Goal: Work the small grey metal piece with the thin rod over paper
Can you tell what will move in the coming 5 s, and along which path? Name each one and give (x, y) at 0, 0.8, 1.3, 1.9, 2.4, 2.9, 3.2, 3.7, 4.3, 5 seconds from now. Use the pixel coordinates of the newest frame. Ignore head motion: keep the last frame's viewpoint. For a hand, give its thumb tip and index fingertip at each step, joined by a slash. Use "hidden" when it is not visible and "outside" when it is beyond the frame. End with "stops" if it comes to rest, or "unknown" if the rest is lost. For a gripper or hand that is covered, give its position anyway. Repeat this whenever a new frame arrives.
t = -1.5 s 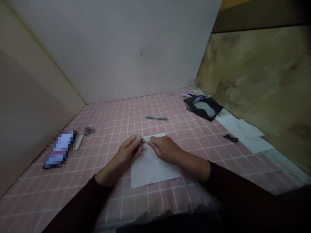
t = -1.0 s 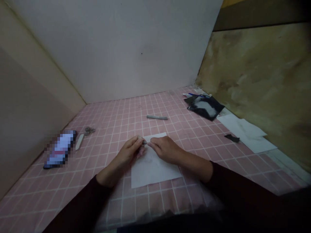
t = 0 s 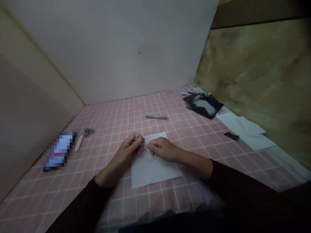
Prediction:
left hand: (142, 138)/(143, 142) (141, 141)/(143, 139) (142, 140)/(143, 140) (142, 140)/(144, 142) (141, 138)/(142, 146) (142, 139)/(143, 140) (142, 140)/(144, 144) (141, 138)/(141, 148) (142, 138)/(144, 142) (142, 138)/(143, 145)

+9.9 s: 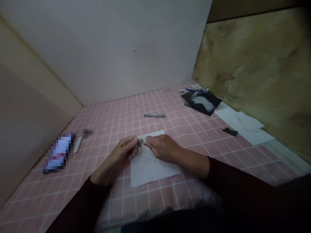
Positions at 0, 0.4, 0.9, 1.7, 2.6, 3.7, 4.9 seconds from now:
left hand: (139, 139)/(138, 148) (139, 140)/(140, 138) (139, 139)/(141, 140) (139, 139)/(138, 134) (140, 138)/(140, 143) (140, 138)/(140, 140) (137, 143)/(138, 139)
right hand: (145, 145)/(150, 149) (143, 145)/(150, 154) (143, 145)/(150, 154) (143, 145)/(151, 154) (144, 144)/(151, 152) (145, 146)/(152, 154) (143, 146)/(152, 156)

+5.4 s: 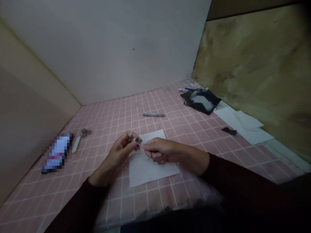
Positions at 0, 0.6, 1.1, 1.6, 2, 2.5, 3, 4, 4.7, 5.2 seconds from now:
small grey metal piece: (135, 138) (134, 138) (135, 139) (130, 139) (126, 139) (134, 139) (135, 139) (136, 138) (134, 139) (133, 137)

